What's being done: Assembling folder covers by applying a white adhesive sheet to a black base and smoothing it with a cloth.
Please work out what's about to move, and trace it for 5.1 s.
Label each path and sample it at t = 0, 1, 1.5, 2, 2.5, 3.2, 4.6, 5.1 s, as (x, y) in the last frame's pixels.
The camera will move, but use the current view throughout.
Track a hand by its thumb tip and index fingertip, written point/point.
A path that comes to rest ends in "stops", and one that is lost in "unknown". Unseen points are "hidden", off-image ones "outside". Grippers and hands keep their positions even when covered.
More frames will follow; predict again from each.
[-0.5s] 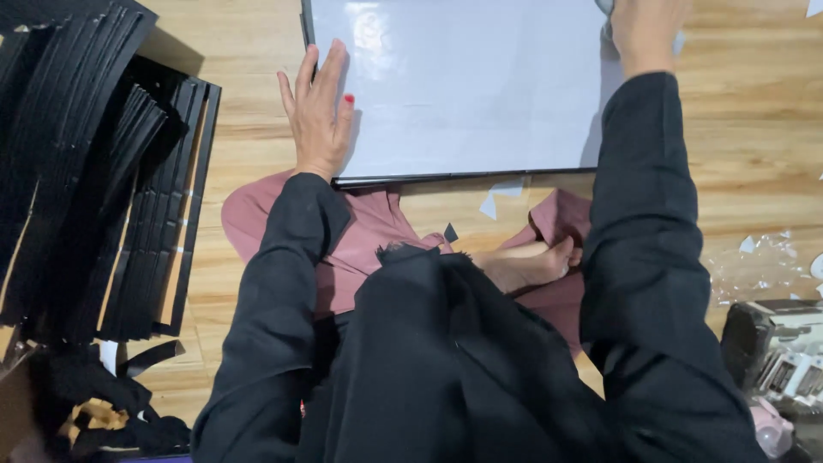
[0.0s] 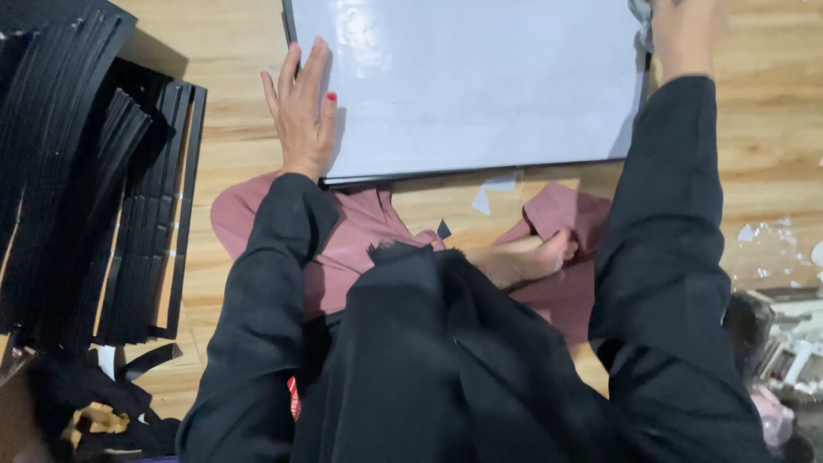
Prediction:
grey cloth: (598, 31) (603, 66) (433, 98) (450, 92) (435, 153) (646, 150) (584, 210) (585, 211)
left hand: (332, 97)/(325, 49) (334, 109)/(327, 59) (326, 115)/(322, 58) (327, 118)/(320, 60) (299, 102)/(278, 55) (293, 84)/(283, 51) (618, 273)/(611, 221) (436, 97)/(392, 59)

